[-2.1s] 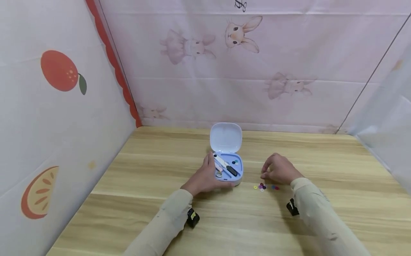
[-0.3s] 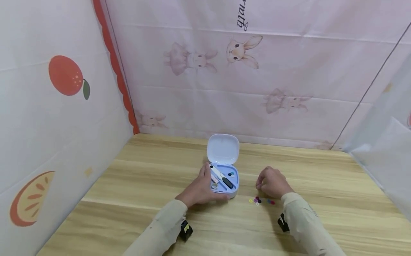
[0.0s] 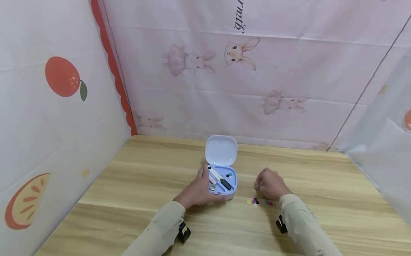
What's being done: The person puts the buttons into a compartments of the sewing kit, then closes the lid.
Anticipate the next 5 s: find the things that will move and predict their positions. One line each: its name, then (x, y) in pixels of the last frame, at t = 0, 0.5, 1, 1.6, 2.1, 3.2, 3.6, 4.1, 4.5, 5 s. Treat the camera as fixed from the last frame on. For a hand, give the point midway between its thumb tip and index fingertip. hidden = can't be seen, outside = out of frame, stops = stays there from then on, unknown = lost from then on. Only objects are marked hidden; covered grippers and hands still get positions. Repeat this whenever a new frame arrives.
coral pink button: hidden hidden (247, 176) (234, 177) stops
right hand: (254, 189) (255, 188) (245, 178) (233, 179) (230, 180) (231, 178) (241, 177) (250, 185) (250, 193) (251, 192)

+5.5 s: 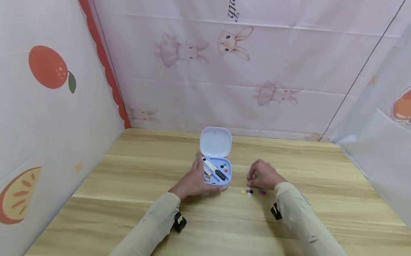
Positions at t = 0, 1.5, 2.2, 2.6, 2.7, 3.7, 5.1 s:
right hand: (245, 182) (244, 177) (245, 177) (246, 178) (246, 178) (243, 171) (222, 167)

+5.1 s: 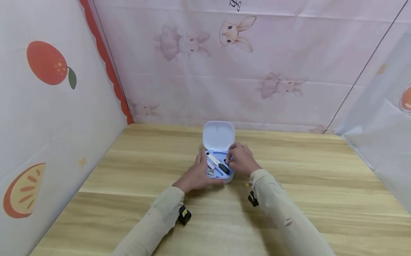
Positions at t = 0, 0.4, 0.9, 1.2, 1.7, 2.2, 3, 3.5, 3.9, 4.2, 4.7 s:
right hand: (226, 164) (226, 164) (224, 163) (224, 163) (224, 164) (229, 161) (242, 171) (241, 178) stops

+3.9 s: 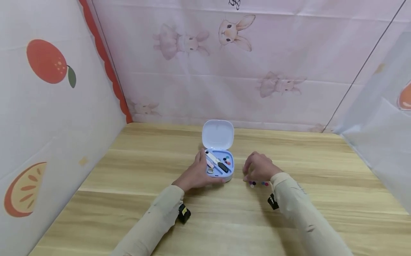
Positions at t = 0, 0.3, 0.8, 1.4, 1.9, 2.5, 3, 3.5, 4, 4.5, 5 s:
right hand: (241, 176) (242, 175) (243, 174) (243, 172) (243, 172) (244, 172) (245, 172) (245, 171) (240, 162) (230, 157) (225, 156)

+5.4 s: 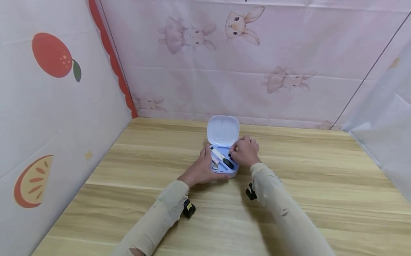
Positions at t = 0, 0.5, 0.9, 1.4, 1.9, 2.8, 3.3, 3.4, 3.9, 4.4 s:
magenta button: (256, 180) (256, 180) (256, 180) (256, 180) (256, 180) (256, 180) (253, 176) (253, 177) (252, 175) (251, 172)
right hand: (229, 153) (228, 153) (228, 153) (227, 153) (235, 149) (248, 171) stops

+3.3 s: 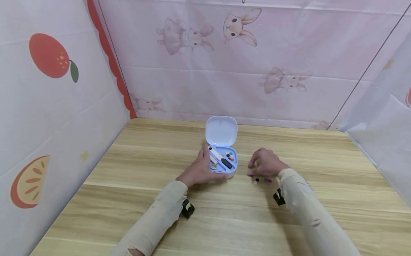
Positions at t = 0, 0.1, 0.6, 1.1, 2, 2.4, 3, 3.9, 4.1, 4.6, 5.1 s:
magenta button: (251, 176) (251, 176) (250, 175) (249, 172) (248, 170) hidden hidden (234, 160) stops
right hand: (246, 171) (246, 171) (247, 171) (245, 170) (245, 170) (246, 169) (246, 167) (234, 160) stops

